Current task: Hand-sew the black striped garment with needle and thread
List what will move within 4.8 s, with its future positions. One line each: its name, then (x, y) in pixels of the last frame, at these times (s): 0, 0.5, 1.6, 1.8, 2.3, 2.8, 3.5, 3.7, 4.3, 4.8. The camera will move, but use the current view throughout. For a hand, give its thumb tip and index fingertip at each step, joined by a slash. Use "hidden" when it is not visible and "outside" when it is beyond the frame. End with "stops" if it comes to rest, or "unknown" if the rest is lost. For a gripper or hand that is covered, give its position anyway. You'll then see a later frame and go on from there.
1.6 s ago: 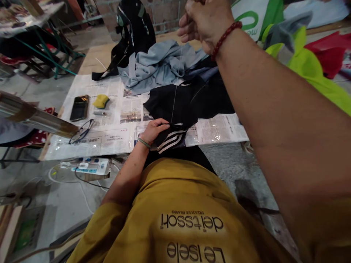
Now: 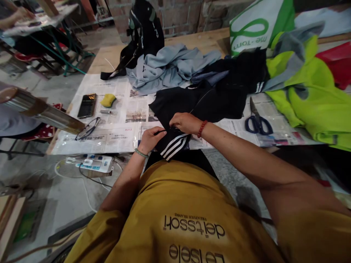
sewing needle with thread: (170, 126) (167, 130) (171, 128) (170, 127) (170, 129) (181, 108) (168, 135) (169, 135) (170, 136) (174, 133)
left hand: (166, 132)/(166, 132) (166, 133)/(167, 133) (171, 136)/(173, 135) (170, 135)/(172, 135) (169, 136)/(171, 135) (165, 133)/(166, 134) (167, 136)/(168, 139) stops
right hand: (174, 124)/(170, 127) (172, 127)/(168, 132) (169, 125)/(172, 123) (169, 125)/(172, 126) (169, 127)/(172, 130) (184, 112)/(179, 108) (170, 136)/(169, 137) (171, 135)/(169, 137) (173, 136)/(170, 136) (175, 131)/(173, 134)

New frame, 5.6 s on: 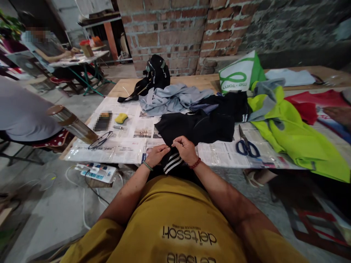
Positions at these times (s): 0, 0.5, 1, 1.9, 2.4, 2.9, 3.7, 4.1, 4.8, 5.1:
sewing needle with thread: (173, 143) (175, 136) (182, 115) (195, 87) (178, 136) (197, 138) (182, 147) stops
left hand: (170, 149)/(168, 153) (170, 149)/(167, 154) (169, 149)/(166, 154) (170, 149)/(168, 154) (169, 148)/(168, 152) (179, 149)/(180, 146) (176, 147)/(176, 146) (177, 148)/(177, 147) (178, 152)/(181, 151) (179, 153)/(183, 151)
right hand: (174, 142)/(173, 143) (177, 133)/(177, 133) (185, 109)/(187, 109) (195, 81)/(199, 84) (180, 134)/(179, 133) (200, 135)/(198, 135) (185, 150)/(181, 149) (184, 154)/(182, 157) (183, 154)/(182, 154) (185, 153)/(182, 151)

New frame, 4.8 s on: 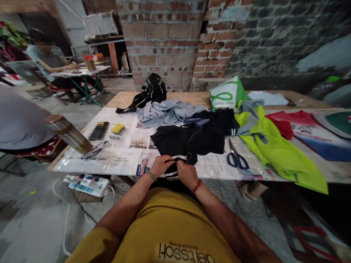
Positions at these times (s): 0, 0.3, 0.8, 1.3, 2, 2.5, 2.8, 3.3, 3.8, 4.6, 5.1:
sewing needle with thread: (175, 161) (176, 160) (179, 158) (175, 156) (174, 152) (173, 152) (176, 146) (181, 125) (188, 109) (191, 102) (173, 143)
right hand: (178, 165)/(177, 165) (180, 164)/(177, 161) (182, 159)/(181, 157) (175, 154)/(175, 158) (175, 148)/(175, 150) (173, 148)/(176, 149) (176, 143)/(178, 144) (182, 121)/(184, 123) (188, 105)/(191, 107) (191, 97)/(193, 99) (175, 144)/(172, 145)

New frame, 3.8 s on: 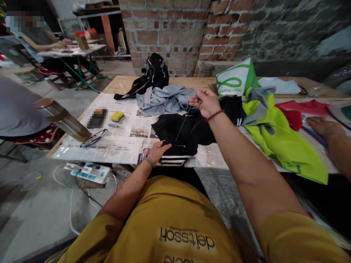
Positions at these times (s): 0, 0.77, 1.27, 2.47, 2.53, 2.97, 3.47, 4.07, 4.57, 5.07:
sewing needle with thread: (195, 94) (199, 86) (176, 133) (171, 142) (171, 141) (174, 143) (173, 143) (186, 137) (177, 150) (173, 148)
right hand: (195, 90)/(198, 92) (199, 81)/(201, 82) (178, 133)/(175, 134) (175, 142)/(171, 143) (175, 142)/(172, 140) (174, 139)/(176, 141) (172, 141)/(174, 144) (188, 139)/(186, 137) (178, 153)/(177, 149) (174, 150)/(172, 149)

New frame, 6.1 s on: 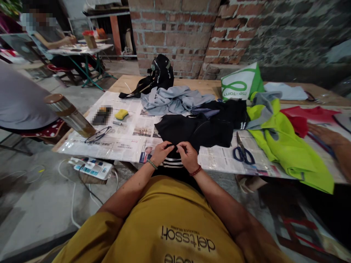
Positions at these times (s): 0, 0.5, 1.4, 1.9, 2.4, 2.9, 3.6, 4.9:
sewing needle with thread: (177, 146) (178, 144) (189, 131) (210, 103) (209, 101) (172, 151) (174, 151) (171, 146)
left hand: (173, 147)/(173, 147) (173, 146)/(172, 148) (173, 146)/(173, 147) (171, 144)/(167, 145) (169, 143)/(166, 144) (170, 146)/(168, 148) (172, 150)/(173, 149) (172, 150)/(173, 147)
right hand: (179, 146)/(178, 146) (180, 141)/(179, 142) (193, 125)/(195, 128) (213, 99)/(214, 99) (209, 99)/(211, 99) (173, 154)/(171, 157) (175, 153)/(175, 158) (181, 141)/(179, 134)

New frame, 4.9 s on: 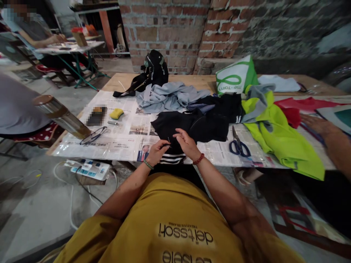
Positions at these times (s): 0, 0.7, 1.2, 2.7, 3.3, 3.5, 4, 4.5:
sewing needle with thread: (168, 142) (170, 144) (171, 143) (188, 105) (198, 93) (197, 92) (173, 140) (171, 142)
right hand: (178, 137)/(176, 130) (171, 143)/(171, 143) (171, 141)/(173, 142) (195, 95)/(196, 99) (201, 86)/(202, 88) (199, 87)/(201, 88) (175, 142)/(171, 142) (177, 144)/(168, 143)

